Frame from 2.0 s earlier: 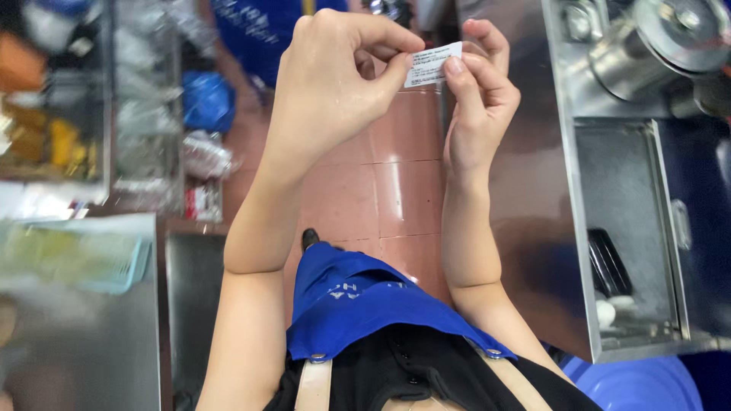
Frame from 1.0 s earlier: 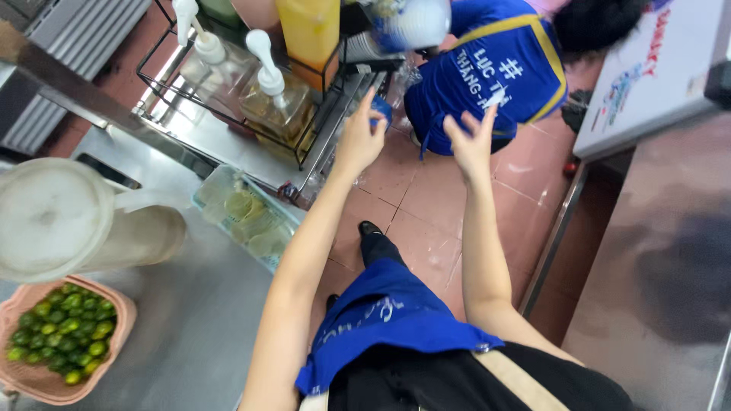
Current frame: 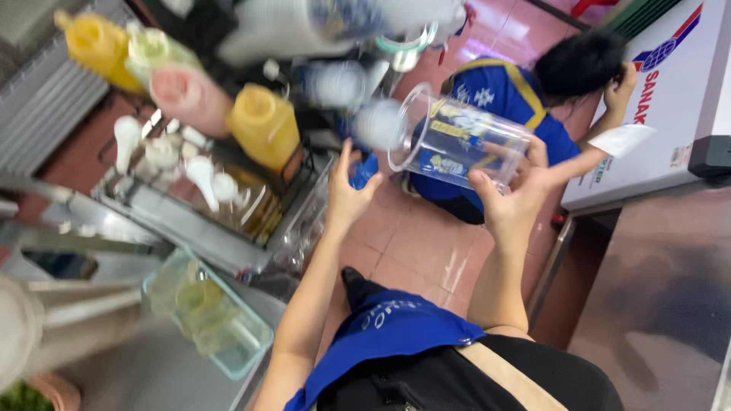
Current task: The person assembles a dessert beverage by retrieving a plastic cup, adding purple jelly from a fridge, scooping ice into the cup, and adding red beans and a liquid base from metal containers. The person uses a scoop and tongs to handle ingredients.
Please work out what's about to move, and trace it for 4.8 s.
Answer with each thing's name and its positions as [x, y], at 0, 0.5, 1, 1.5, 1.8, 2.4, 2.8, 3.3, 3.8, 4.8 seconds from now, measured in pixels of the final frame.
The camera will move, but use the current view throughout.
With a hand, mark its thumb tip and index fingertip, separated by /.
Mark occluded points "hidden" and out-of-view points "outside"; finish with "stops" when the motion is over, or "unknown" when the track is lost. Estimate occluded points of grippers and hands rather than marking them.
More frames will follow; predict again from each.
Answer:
clear printed plastic cup: [459, 142] outside outside outside outside outside outside outside outside outside
white order label sticker: [620, 139] outside outside outside outside outside outside hidden hidden outside
left hand: [378, 175]/[347, 136] outside outside unknown
right hand: [464, 177]/[507, 137] outside outside outside outside outside outside unknown

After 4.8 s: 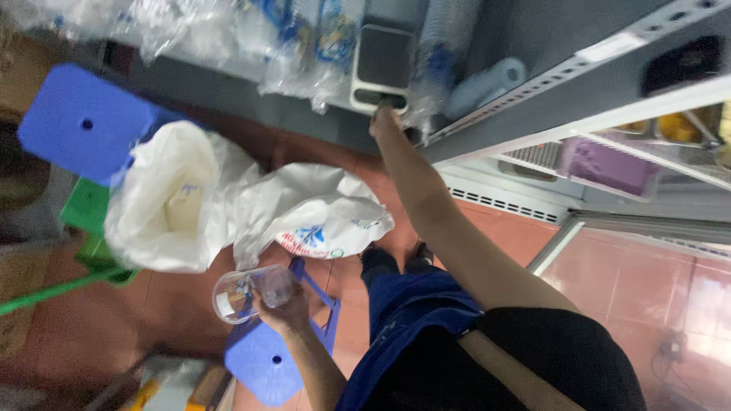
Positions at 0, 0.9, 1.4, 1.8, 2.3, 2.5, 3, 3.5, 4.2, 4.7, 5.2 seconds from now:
clear printed plastic cup: [254, 292] [258, 294] [405, 263] [498, 186] [499, 126] [495, 125] [520, 130] [520, 130] [520, 130] [520, 130] [520, 159]
small digital kitchen scale: [384, 69] [383, 167] [527, 181] [522, 152] [522, 142] [518, 141] [529, 149] stops
left hand: [250, 286]/[260, 268] [265, 291]/[276, 267] [422, 286]/[408, 259] [508, 213]/[502, 185] [532, 128]/[516, 106] [532, 129]/[508, 111] [531, 176]/[493, 140] [473, 258]/[446, 229] [475, 249]/[451, 222] [522, 176]/[497, 145] unknown
right hand: [386, 75]/[373, 86] [403, 174]/[398, 173] [536, 194]/[531, 190] [531, 151]/[525, 154] [531, 142]/[532, 145] [525, 141]/[527, 144] [554, 183]/[576, 179] [601, 166]/[588, 171] [615, 180]/[612, 179] [599, 183]/[588, 179] [610, 184]/[602, 179]

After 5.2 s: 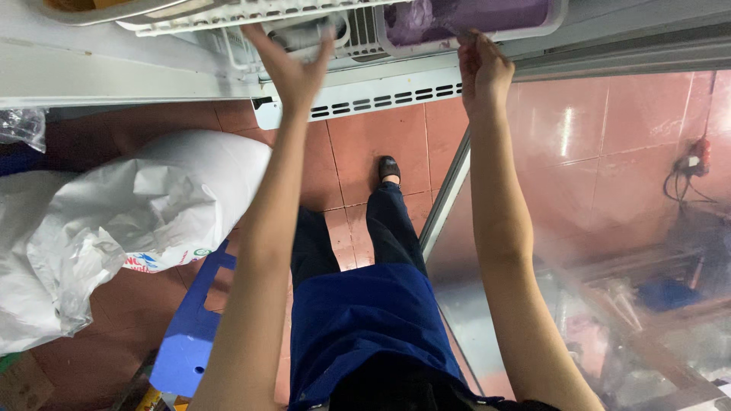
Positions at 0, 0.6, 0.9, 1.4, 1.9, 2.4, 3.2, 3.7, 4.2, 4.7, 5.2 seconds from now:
clear printed plastic cup: [333, 41] [365, 89] [382, 113] [382, 100] [387, 92] [396, 93] [390, 91] [329, 76] [300, 102] [352, 73] [365, 81]
metal spoon: [440, 22] [451, 56] [376, 122] [371, 125] [377, 115] [396, 88] [393, 89] [431, 60] [452, 45] [468, 33] [358, 96]
right hand: [486, 22]/[471, 17] [513, 63]/[495, 61] [412, 102]/[401, 97] [408, 114]/[391, 103] [408, 88]/[400, 84] [422, 72]/[414, 67] [416, 92]/[408, 86] [489, 24]/[483, 18] [469, 33]/[454, 40] [494, 22]/[481, 27] [387, 98]/[381, 90]

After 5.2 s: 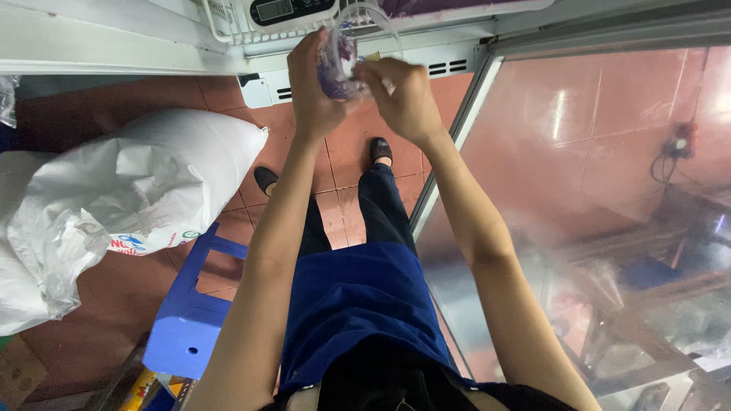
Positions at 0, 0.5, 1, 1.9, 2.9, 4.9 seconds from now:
clear printed plastic cup: [355, 53] [345, 50] [323, 53] [344, 42] [352, 50] hidden
metal spoon: [347, 66] [351, 80] hidden hidden [369, 36] hidden
left hand: [379, 74]/[321, 0] [365, 76]/[313, 10] [340, 77]/[284, 20] [363, 62]/outside [364, 78]/[318, 12] [315, 187]/[296, 180]

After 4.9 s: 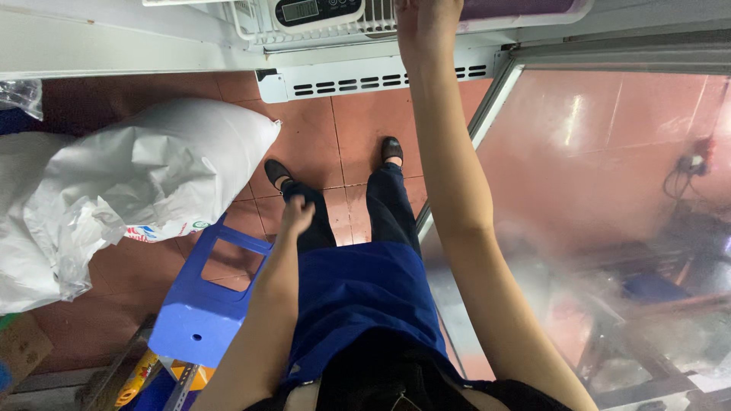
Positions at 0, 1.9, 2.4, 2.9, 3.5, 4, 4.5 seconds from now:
small digital kitchen scale: [319, 10] [319, 10] [319, 10] [319, 10] [319, 10] [319, 10] outside
metal spoon: hidden [445, 25] [514, 15] [486, 20] [475, 16] [496, 16] [468, 12]
left hand: [329, 189]/[310, 180] [394, 55]/outside unknown

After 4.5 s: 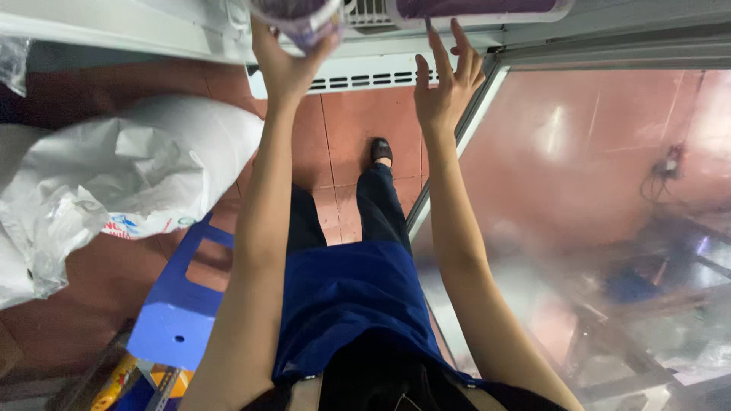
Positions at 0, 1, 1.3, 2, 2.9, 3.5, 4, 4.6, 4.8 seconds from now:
clear printed plastic cup: hidden [100, 134] outside outside outside outside outside outside outside
white order label sticker: hidden [98, 146] outside outside outside outside outside outside outside
glass fridge door: [592, 223] [592, 223] [592, 223] [592, 223] [592, 223] [368, 207] outside hidden hidden
metal spoon: [460, 4] outside outside outside outside outside hidden hidden hidden
right hand: [418, 50]/[426, 27] outside outside [41, 120]/[11, 68] outside [36, 140]/[57, 107] [166, 153]/[159, 120] [195, 243]/[185, 222] [184, 290]/[171, 272]

